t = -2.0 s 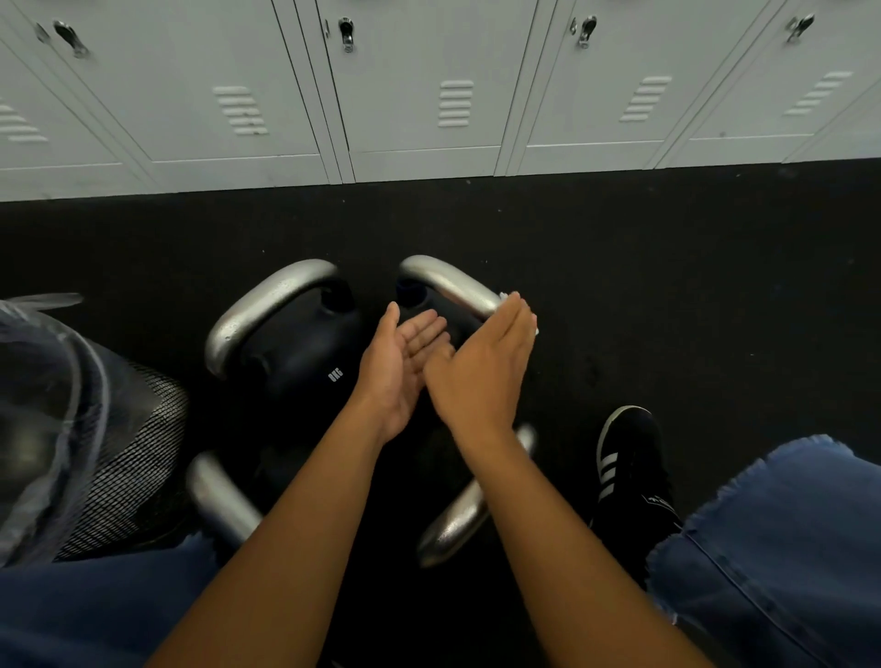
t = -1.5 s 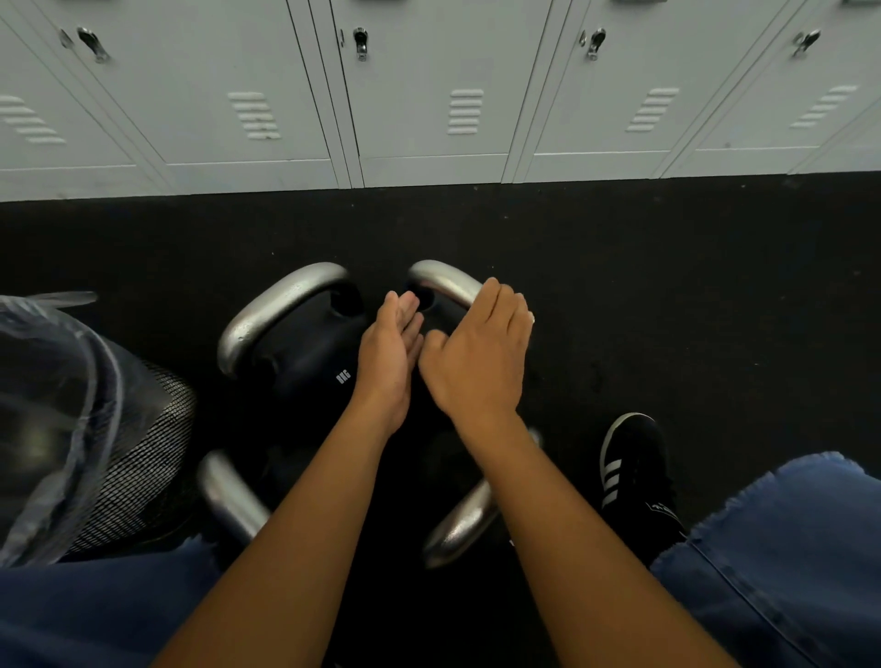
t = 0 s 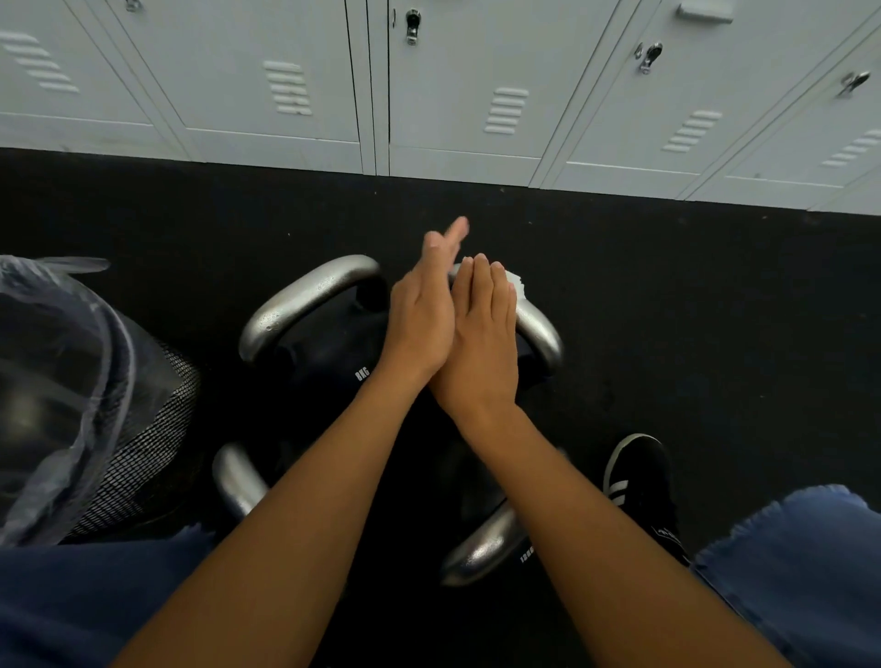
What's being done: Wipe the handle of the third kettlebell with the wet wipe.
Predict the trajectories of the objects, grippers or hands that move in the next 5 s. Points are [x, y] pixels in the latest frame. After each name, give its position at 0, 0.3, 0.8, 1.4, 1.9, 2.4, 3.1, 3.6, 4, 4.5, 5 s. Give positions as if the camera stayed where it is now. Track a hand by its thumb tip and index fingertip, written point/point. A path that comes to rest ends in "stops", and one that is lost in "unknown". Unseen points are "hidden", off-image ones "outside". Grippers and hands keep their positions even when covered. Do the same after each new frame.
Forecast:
white wet wipe: [505, 285] [496, 286] [493, 284] [485, 278] [486, 273] [473, 265] [460, 261] [449, 265] [447, 264] [460, 262] [462, 261]
left hand: [435, 235]/[464, 223] [470, 287]/[487, 261] [491, 319]/[484, 269] [483, 306]/[475, 265] [481, 295]/[473, 256] [471, 278]/[470, 254] [470, 277]/[461, 256] [449, 276]/[452, 265] [443, 270]/[455, 264] [441, 267]/[455, 261] [442, 265]/[462, 263]
right hand: [431, 315]/[470, 258] [506, 337]/[522, 277] [536, 293]/[518, 315] [539, 299]/[521, 320] [540, 299]/[520, 320] [540, 298]/[520, 318] stops

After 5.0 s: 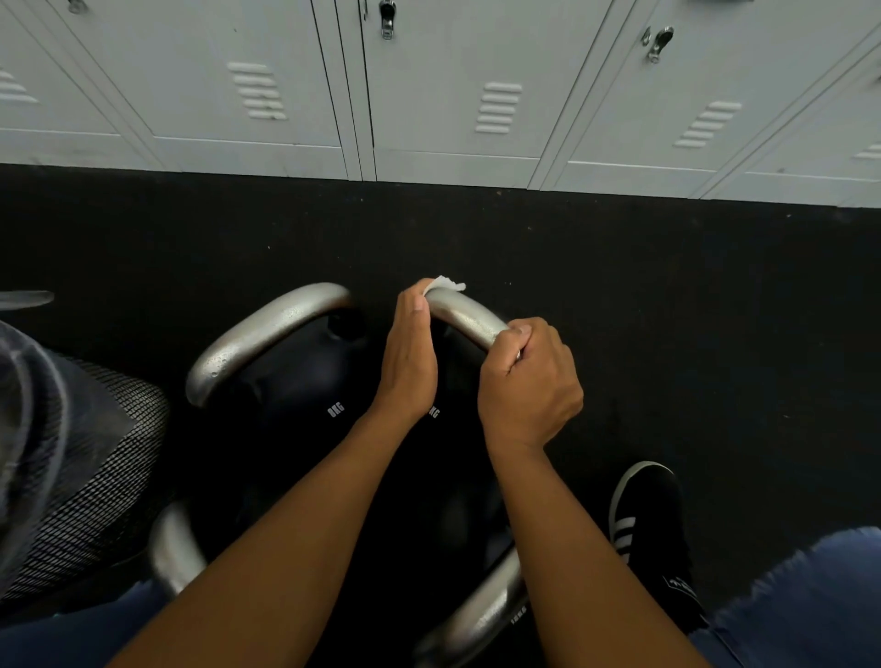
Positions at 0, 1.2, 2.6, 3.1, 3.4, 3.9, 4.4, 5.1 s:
white wet wipe: [442, 285] hidden [451, 299] [465, 306] [490, 321] [463, 307] [483, 319] [510, 346]
left hand: [418, 292]/[445, 285] [458, 326]/[480, 282] [426, 301]/[442, 278] [436, 306]/[444, 276] [444, 308]/[446, 276] [444, 300]/[446, 275] [445, 303]/[446, 276] [475, 319]/[442, 274]
right hand: [527, 330]/[505, 343] [481, 309]/[483, 282] [463, 322]/[476, 307] [465, 328]/[483, 299] [488, 348]/[510, 312] [467, 331]/[480, 298] [483, 346]/[503, 304] [505, 364]/[515, 328]

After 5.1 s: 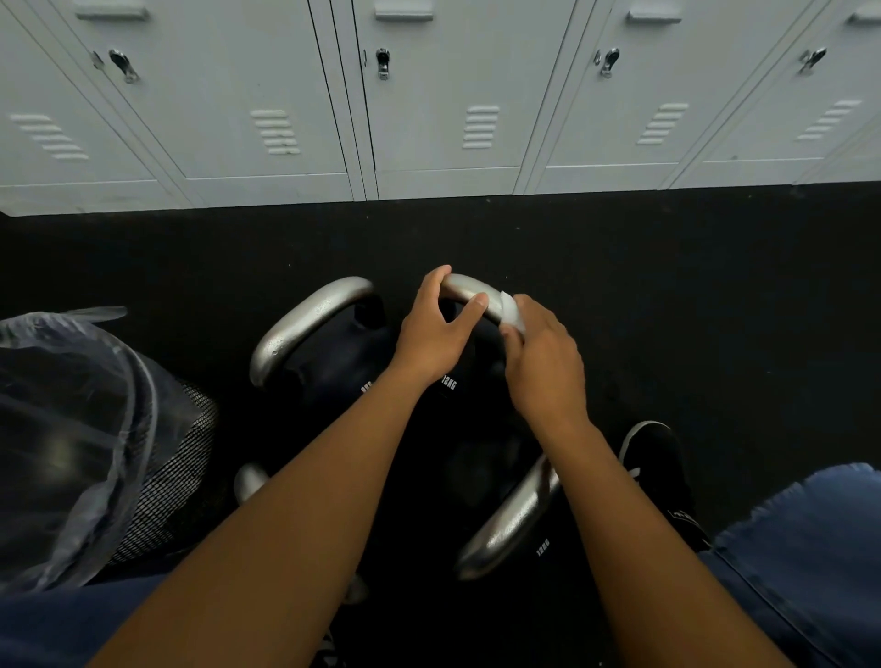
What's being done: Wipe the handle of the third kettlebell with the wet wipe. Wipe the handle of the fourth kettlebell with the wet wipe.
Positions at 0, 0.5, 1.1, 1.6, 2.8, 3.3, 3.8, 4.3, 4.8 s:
white wet wipe: [511, 313] [549, 352] [551, 361] [549, 370] [546, 374] [543, 378] [551, 364] [524, 319] [447, 278]
left hand: [480, 293]/[449, 262] [482, 297]/[447, 264] [516, 319]/[447, 265] [536, 329]/[451, 263] [533, 331]/[452, 265] [531, 331]/[452, 264] [526, 330]/[450, 264] [478, 301]/[436, 264] [434, 278]/[442, 277]
right hand: [509, 327]/[514, 299] [536, 362]/[541, 337] [529, 369]/[534, 341] [523, 379]/[525, 359] [520, 383]/[523, 365] [516, 388]/[519, 371] [526, 376]/[531, 349] [496, 332]/[510, 313] [445, 289]/[462, 286]

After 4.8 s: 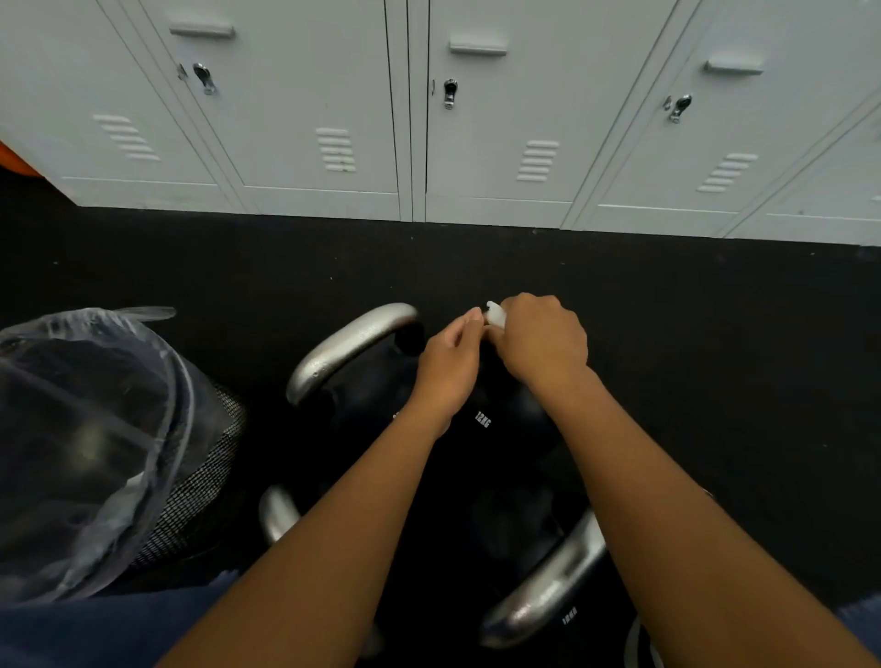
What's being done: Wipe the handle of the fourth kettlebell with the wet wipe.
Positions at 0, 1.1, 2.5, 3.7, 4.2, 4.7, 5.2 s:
white wet wipe: [496, 314] [421, 370] [426, 338] [417, 319] [409, 315] [394, 304] [380, 307]
left hand: [483, 314]/[489, 312] [409, 379]/[431, 372] [402, 370]/[397, 331] [405, 372]/[405, 324] [408, 372]/[410, 323] [408, 370]/[411, 317] [403, 361]/[415, 326]
right hand: [492, 326]/[509, 323] [439, 382]/[426, 384] [424, 348]/[405, 342] [432, 341]/[415, 310] [447, 323]/[415, 302] [429, 307]/[402, 286] [415, 317]/[388, 288]

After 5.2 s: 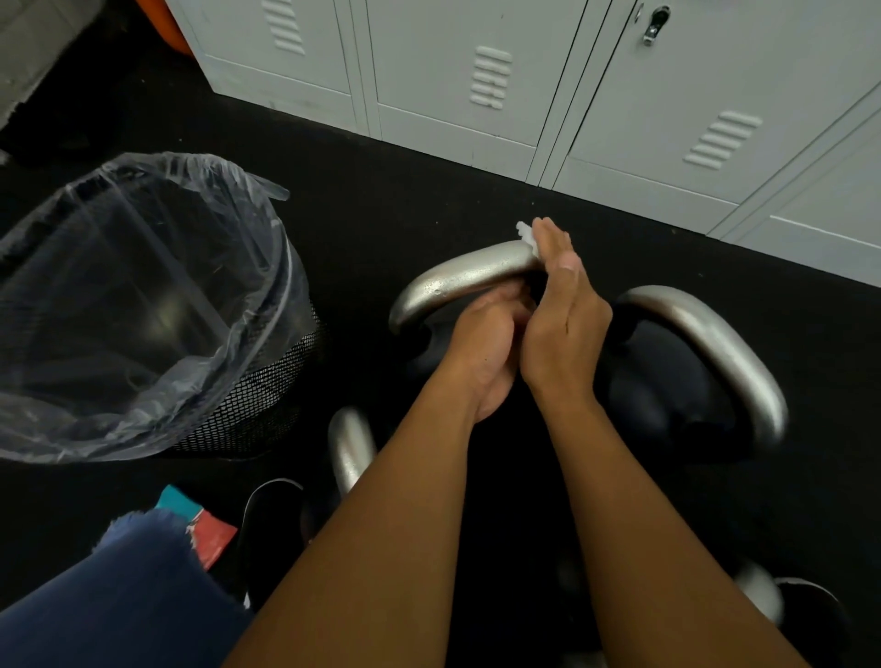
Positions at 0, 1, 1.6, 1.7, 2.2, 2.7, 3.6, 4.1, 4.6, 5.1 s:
white wet wipe: [529, 238] [531, 250] [504, 249] [494, 258] [490, 262] [490, 259] [476, 259] [448, 281] [438, 285] [454, 284]
left hand: [530, 314]/[554, 277] [457, 343]/[440, 332] [407, 371]/[341, 303] [401, 375]/[352, 293] [402, 387]/[376, 296] [399, 389]/[378, 297] [398, 388]/[376, 296] [399, 380]/[370, 302] [399, 374]/[387, 321] [392, 379]/[370, 316]
right hand: [575, 258]/[541, 219] [570, 266]/[542, 233] [517, 265]/[508, 226] [512, 277]/[504, 234] [508, 278]/[499, 233] [500, 281]/[496, 232] [480, 268]/[479, 233] [431, 328]/[429, 259] [421, 328]/[419, 271] [439, 321]/[438, 258]

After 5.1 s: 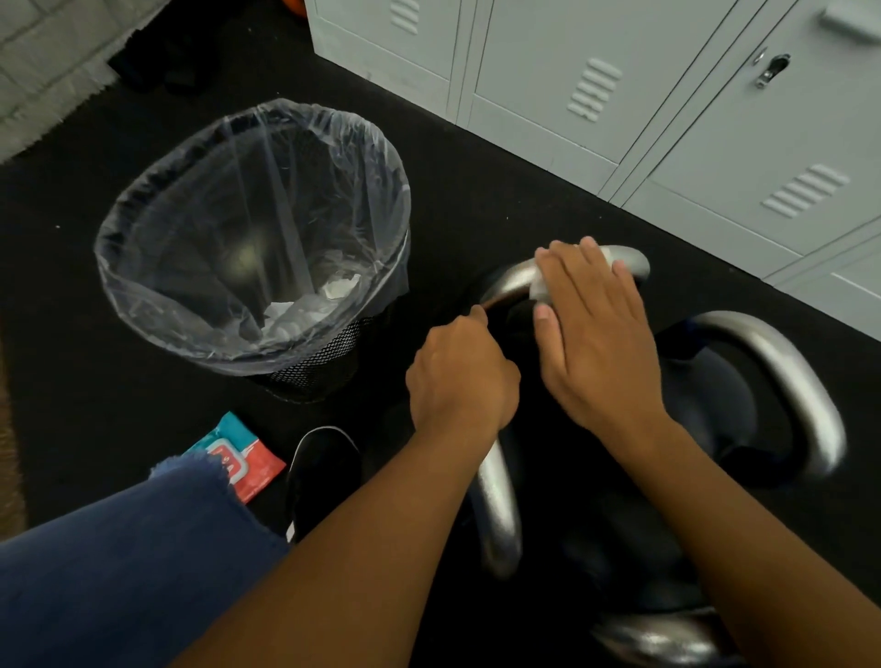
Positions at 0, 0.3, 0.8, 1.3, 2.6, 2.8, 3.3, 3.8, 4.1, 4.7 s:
white wet wipe: [564, 274] [537, 277] [567, 268] [553, 271] [486, 290] [487, 288] [476, 297] [481, 319] [486, 321] [494, 323]
left hand: [486, 350]/[471, 290] [474, 330]/[442, 279] [562, 317]/[555, 252] [602, 319]/[571, 256] [501, 277]/[478, 285] [508, 285]/[480, 279] [455, 294]/[486, 287] [456, 318]/[474, 317] [482, 322]/[514, 315] [478, 327]/[512, 320]
right hand: [546, 304]/[551, 248] [516, 315]/[523, 257] [622, 287]/[634, 228] [609, 282]/[620, 234] [605, 274]/[610, 237] [605, 273]/[610, 235] [605, 274]/[611, 235] [627, 278]/[623, 256] [549, 339]/[526, 334] [518, 359]/[500, 320]

